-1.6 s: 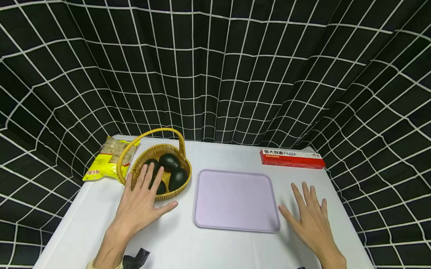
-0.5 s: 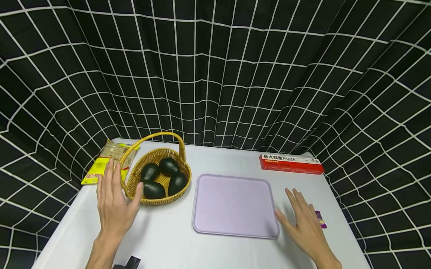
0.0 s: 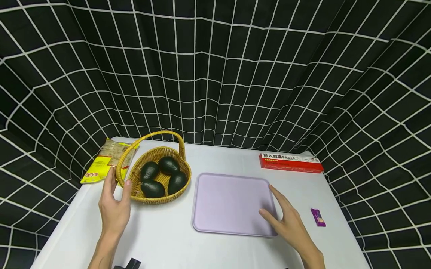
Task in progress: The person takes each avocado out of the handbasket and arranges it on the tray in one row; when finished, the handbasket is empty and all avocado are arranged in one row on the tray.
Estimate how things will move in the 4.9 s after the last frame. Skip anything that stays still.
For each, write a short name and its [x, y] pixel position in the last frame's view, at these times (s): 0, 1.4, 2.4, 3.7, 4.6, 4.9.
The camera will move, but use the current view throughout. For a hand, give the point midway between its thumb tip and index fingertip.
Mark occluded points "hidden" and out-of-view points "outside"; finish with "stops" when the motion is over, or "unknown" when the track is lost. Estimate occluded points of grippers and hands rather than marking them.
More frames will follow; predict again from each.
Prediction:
right hand: [269, 198] [227, 190] [205, 179] [188, 175] [178, 172] [178, 172]

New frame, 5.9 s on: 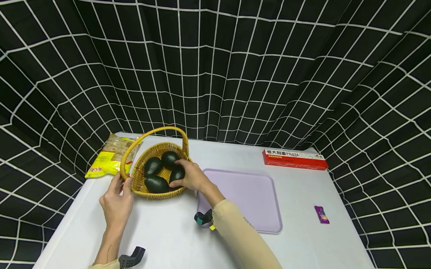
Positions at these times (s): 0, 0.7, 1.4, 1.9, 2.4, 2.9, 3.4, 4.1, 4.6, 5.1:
dark green avocado: [178, 177] [177, 178] [175, 180] [175, 181] [173, 181] [175, 178] [178, 173] [190, 174] [199, 180] [204, 184]
right hand: [176, 173] [174, 177] [174, 179] [174, 180] [174, 177] [177, 173] [181, 169] [194, 170] [203, 178] [208, 181]

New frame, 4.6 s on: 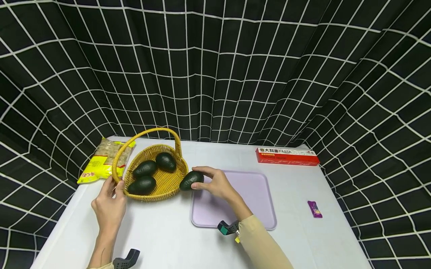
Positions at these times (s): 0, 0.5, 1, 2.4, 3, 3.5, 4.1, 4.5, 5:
dark green avocado: [192, 180] [197, 184] [200, 187] [201, 193] stops
right hand: [196, 178] [202, 181] [205, 184] [205, 189] stops

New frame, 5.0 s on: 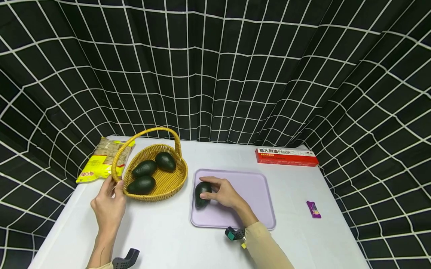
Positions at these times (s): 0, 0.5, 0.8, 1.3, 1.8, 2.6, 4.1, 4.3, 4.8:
right hand: [204, 188] [205, 187] [205, 187] [203, 189] [204, 188] [193, 173] [172, 158] stops

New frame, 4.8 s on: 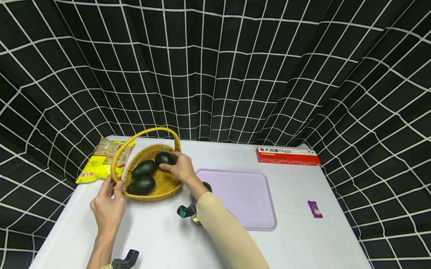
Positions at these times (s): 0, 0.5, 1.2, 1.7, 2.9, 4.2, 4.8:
dark green avocado: [165, 161] [164, 160] [162, 158] [160, 158] [161, 157] [171, 158] [181, 160]
right hand: [169, 158] [166, 158] [163, 157] [163, 156] [164, 156] [174, 157] [186, 160]

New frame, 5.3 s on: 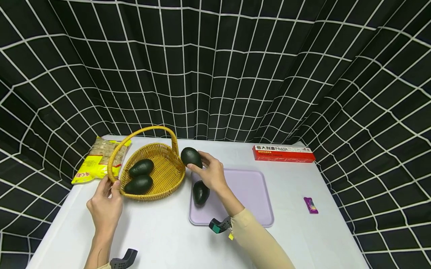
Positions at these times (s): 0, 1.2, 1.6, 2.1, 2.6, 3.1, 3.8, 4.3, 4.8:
dark green avocado: [191, 158] [219, 177] [220, 184] [222, 190] stops
right hand: [197, 158] [225, 177] [227, 185] [228, 190] [228, 193] [228, 189] [228, 185] stops

